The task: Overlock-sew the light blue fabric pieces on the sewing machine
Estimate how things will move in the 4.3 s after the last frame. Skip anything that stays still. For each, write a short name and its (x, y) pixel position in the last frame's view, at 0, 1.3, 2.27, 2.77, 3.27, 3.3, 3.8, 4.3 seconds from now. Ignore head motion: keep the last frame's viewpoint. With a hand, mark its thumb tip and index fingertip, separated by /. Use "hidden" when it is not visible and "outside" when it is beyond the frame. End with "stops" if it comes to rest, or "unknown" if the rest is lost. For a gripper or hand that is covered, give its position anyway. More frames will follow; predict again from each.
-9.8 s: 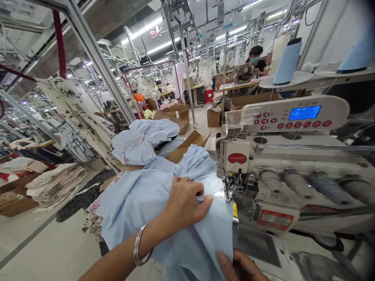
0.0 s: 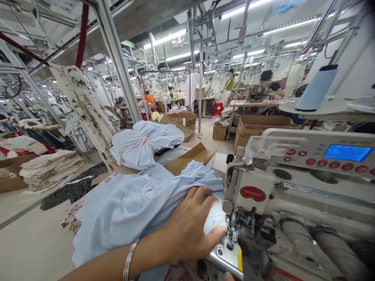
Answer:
light blue fabric piece: (138, 211) (113, 226) (83, 254) (94, 262) (107, 276) (108, 277) (115, 257) (108, 255)
small dark thread snips: hidden (235, 252) outside outside outside outside outside outside
left hand: (221, 228)/(219, 209) (195, 205)/(196, 202) outside outside unknown

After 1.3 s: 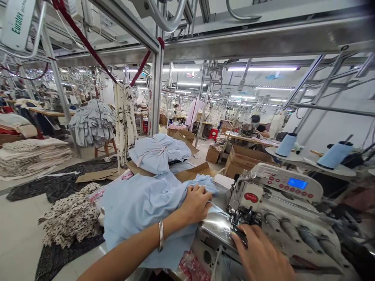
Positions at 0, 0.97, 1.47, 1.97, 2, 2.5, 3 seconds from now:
light blue fabric piece: (146, 211) (150, 216) (158, 222) (157, 238) (157, 239) (154, 230) (151, 228)
small dark thread snips: (239, 233) (231, 265) outside outside outside (211, 276) outside
left hand: (211, 203)/(210, 202) (208, 257)/(208, 263) outside unknown

